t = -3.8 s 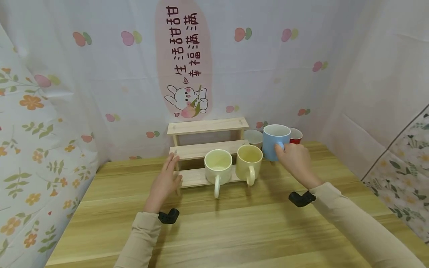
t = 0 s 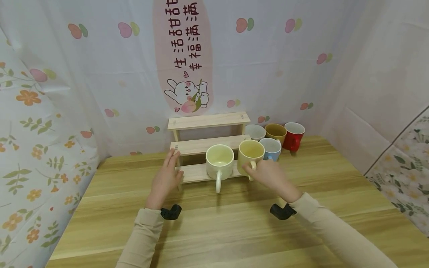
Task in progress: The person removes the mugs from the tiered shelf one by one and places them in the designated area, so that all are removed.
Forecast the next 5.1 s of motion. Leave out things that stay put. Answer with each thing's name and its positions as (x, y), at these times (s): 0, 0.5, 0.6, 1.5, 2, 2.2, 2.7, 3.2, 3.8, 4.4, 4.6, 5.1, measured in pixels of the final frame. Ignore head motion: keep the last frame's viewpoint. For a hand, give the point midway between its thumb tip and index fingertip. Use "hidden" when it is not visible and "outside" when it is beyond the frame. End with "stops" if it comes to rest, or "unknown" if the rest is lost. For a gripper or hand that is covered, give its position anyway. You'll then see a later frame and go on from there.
tall pale yellow mug: (251, 157) (251, 157) (251, 157) (272, 160) (294, 164) (296, 163) (294, 162) (292, 157) (293, 154) (292, 149) stops
right hand: (255, 172) (257, 171) (259, 172) (283, 174) (303, 176) (305, 174) (303, 171) (300, 166) (299, 165) (295, 160) (294, 160) (288, 168)

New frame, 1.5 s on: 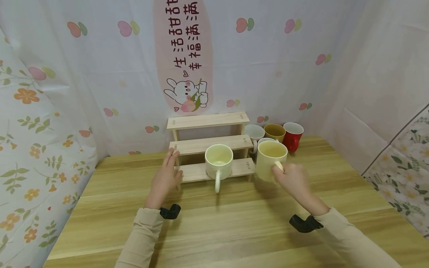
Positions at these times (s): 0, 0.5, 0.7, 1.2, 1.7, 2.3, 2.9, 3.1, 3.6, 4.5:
tall pale yellow mug: (271, 160) (293, 164) (295, 163) (293, 161) (291, 157) (292, 154) (291, 149) stops
right hand: (282, 174) (302, 175) (304, 174) (302, 171) (299, 166) (297, 165) (294, 160) (293, 160) (287, 168) (239, 181)

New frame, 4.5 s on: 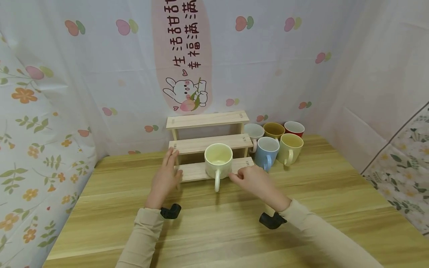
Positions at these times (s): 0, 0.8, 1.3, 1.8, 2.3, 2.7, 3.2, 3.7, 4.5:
wide cream mug: (219, 160) (219, 160) (220, 161) (223, 162) (236, 169) (258, 170) (285, 172) (285, 173) (282, 169)
right hand: (239, 180) (222, 186) (232, 179) (238, 178) (252, 185) (276, 191) (302, 192) (300, 190) (293, 186)

